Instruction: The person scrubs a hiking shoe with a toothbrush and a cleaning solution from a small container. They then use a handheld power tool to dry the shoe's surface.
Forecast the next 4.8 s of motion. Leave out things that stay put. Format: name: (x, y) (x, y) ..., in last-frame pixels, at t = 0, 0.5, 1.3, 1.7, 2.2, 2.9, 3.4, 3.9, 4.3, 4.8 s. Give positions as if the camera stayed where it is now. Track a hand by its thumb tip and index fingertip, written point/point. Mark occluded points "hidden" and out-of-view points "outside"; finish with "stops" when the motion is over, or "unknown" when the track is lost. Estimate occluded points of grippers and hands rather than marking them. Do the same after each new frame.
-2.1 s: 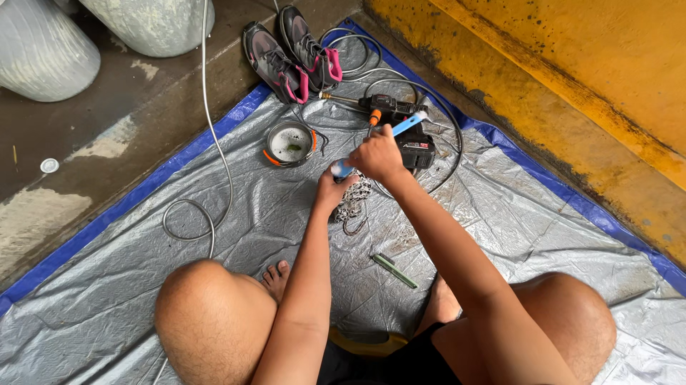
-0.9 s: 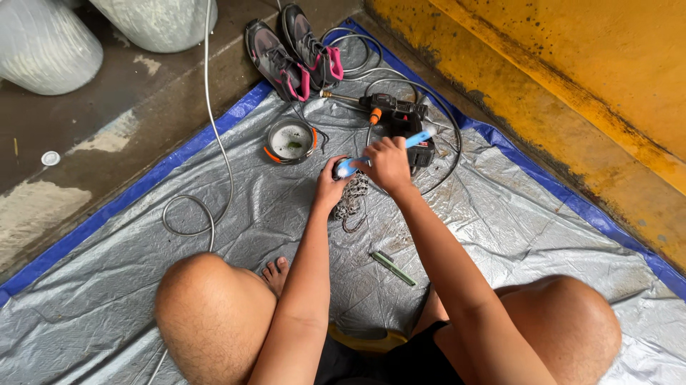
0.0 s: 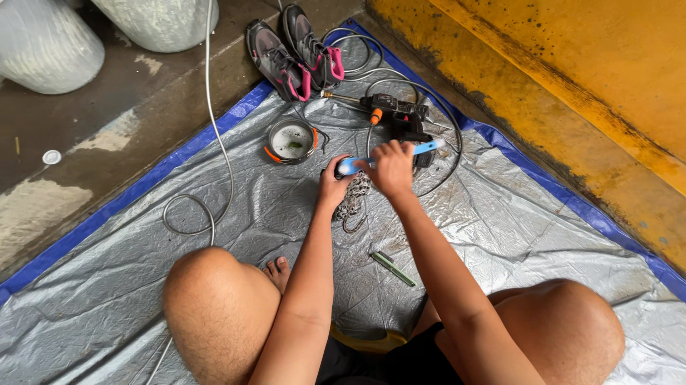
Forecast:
blue scrubbing brush with white bristles: (390, 155) (402, 169) (395, 175) (393, 171) (394, 169) (387, 186) (369, 183) (360, 213) (361, 221) (356, 218)
dark brown hiking shoe: (349, 191) (348, 189) (348, 188) (348, 190) (350, 190) (351, 187) (340, 189) (337, 189) (337, 182) (335, 181)
left hand: (358, 174)/(349, 154) (354, 171)/(345, 152) (353, 170)/(344, 151) (355, 172)/(345, 153) (357, 172)/(349, 153) (356, 177)/(352, 157) (335, 169)/(345, 156) (335, 158)/(330, 156) (328, 156)/(324, 153) (329, 157)/(326, 154)
right hand: (356, 162)/(372, 159) (371, 163)/(388, 165) (367, 165)/(385, 169) (363, 164)/(383, 166) (365, 162)/(384, 166) (376, 172)/(383, 187) (358, 166)/(360, 186) (348, 198)/(349, 213) (348, 203)/(351, 219) (343, 198)/(342, 213)

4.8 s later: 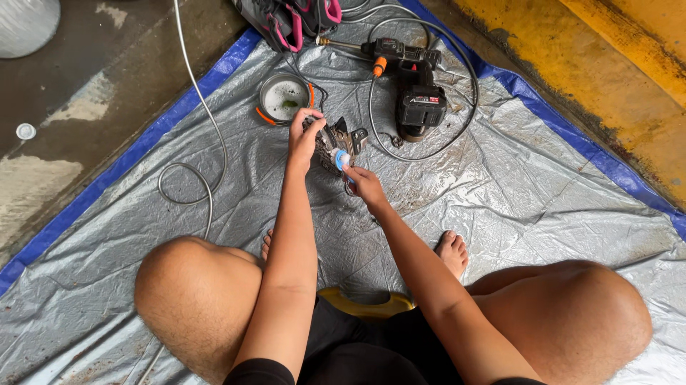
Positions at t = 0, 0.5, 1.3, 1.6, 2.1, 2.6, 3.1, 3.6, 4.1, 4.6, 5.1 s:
blue scrubbing brush with white bristles: (358, 185) (353, 169) (364, 148) (374, 159) (368, 147) (351, 139) (350, 137) (350, 137) (351, 149) (361, 132) (354, 143)
left hand: (325, 120)/(321, 116) (319, 116)/(320, 117) (340, 126)/(331, 112) (341, 120)/(333, 110) (344, 121)/(337, 113) (322, 116)/(330, 114) (320, 113)/(331, 111) (323, 114)/(331, 110) (317, 115)/(322, 110) (324, 119)/(328, 114) (325, 122)/(331, 116)
right hand: (342, 164)/(342, 181) (335, 148)/(338, 165) (351, 128)/(354, 146) (356, 136)/(359, 155) (333, 156)/(350, 141) (322, 147)/(339, 143) (324, 130)/(339, 141) (325, 128)/(338, 141) (326, 170)/(347, 145) (331, 130)/(346, 127) (321, 148)/(347, 135)

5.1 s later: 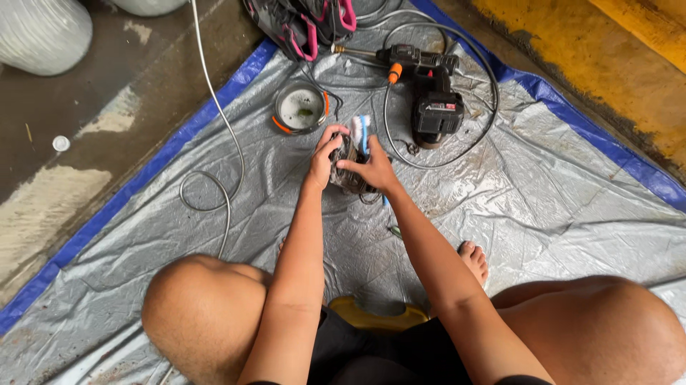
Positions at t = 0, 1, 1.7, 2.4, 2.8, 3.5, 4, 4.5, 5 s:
blue scrubbing brush with white bristles: (371, 156) (357, 182) (367, 168) (372, 167) (372, 170) (368, 191) (368, 198) (370, 207) (371, 197)
left hand: (341, 137)/(347, 130) (325, 126)/(331, 119) (342, 128)/(349, 124) (346, 127)/(353, 125) (345, 128)/(351, 125) (344, 128)/(348, 124) (347, 126)/(350, 120) (350, 130)/(345, 119) (351, 130)/(348, 118)
right hand: (337, 162)/(363, 148) (351, 177)/(349, 157) (355, 163)/(355, 142) (360, 163)/(361, 145) (362, 167)/(361, 149) (359, 190)/(358, 169) (361, 198)/(360, 176) (363, 207)/(360, 187) (363, 196)/(363, 173)

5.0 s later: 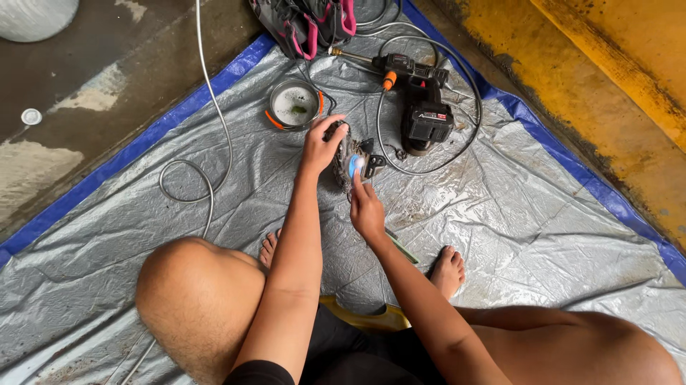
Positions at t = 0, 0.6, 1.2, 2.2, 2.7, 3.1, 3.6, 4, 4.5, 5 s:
blue scrubbing brush with white bristles: (360, 194) (363, 167) (369, 162) (375, 168) (376, 174) (380, 175) (385, 184) (380, 176) (372, 183) (370, 187)
dark brown hiking shoe: (348, 159) (349, 159) (348, 167) (328, 173) stops
left hand: (347, 125)/(345, 113) (348, 127)/(350, 118) (343, 137)/(347, 121) (324, 148)/(327, 127) (334, 153)/(338, 132) (344, 151)/(354, 125) (340, 151)/(349, 130) stops
right hand: (352, 192)/(354, 170) (354, 166)/(357, 144) (361, 160)/(358, 140) (362, 164)/(349, 154) (368, 168)/(359, 156) (373, 169)/(367, 155) (373, 178)/(367, 164) (372, 170)/(367, 155) (362, 175)/(361, 160) (363, 180)/(363, 165)

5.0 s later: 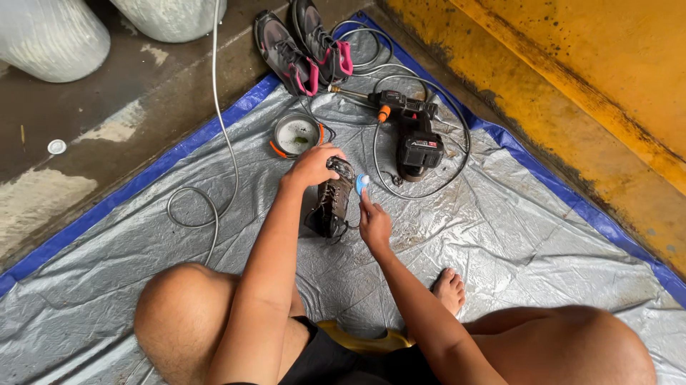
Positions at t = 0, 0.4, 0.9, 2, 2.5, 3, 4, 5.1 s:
blue scrubbing brush with white bristles: (368, 211) (363, 207) (360, 204) (354, 207) (358, 195) (365, 192) (351, 209) (352, 226)
dark brown hiking shoe: (332, 198) (332, 197) (331, 196) (332, 192) (337, 199) (337, 198) (322, 201) (318, 200)
left hand: (338, 177)/(345, 160) (336, 175)/(343, 159) (336, 175)/(343, 159) (340, 161)/(335, 152) (338, 169)/(337, 153) (335, 173)/(339, 151) (318, 177)/(330, 165) (314, 174)/(326, 166)
right hand: (361, 204)/(360, 190) (354, 203)/(357, 185) (354, 199)/(356, 184) (346, 195)/(350, 179) (350, 190)/(350, 173) (356, 189)/(349, 177) (345, 205)/(344, 186) (346, 224)/(339, 212)

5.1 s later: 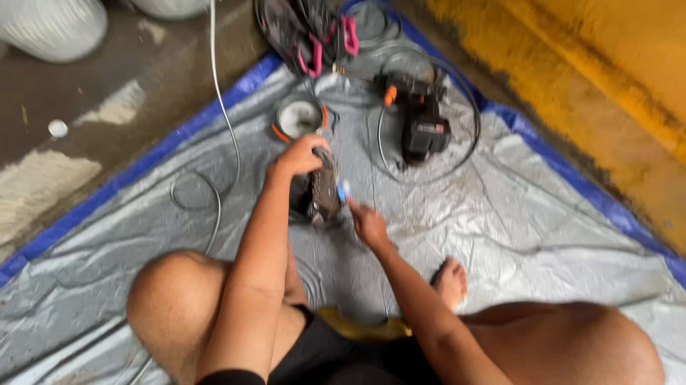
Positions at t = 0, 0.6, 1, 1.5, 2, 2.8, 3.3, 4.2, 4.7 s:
blue scrubbing brush with white bristles: (358, 214) (359, 204) (358, 184) (367, 173) (364, 212) (364, 204) (362, 206) (360, 201) (362, 199)
dark brown hiking shoe: (324, 187) (325, 188) (333, 188) (348, 180) (351, 174) (346, 172) stops
left hand: (320, 160)/(332, 152) (324, 163)/(336, 153) (332, 160)/(339, 140) (349, 150)/(350, 128) (339, 140)/(337, 135) (339, 151)/(323, 135) (335, 150)/(320, 137) (333, 151)/(317, 139) (333, 151)/(323, 139)
right hand: (352, 211)/(345, 200) (352, 202)/(349, 187) (349, 178)/(347, 160) (360, 171)/(357, 151) (360, 208)/(354, 191) (358, 200)/(359, 181) (354, 202)/(355, 184) (353, 198)/(350, 181) (356, 196)/(353, 179)

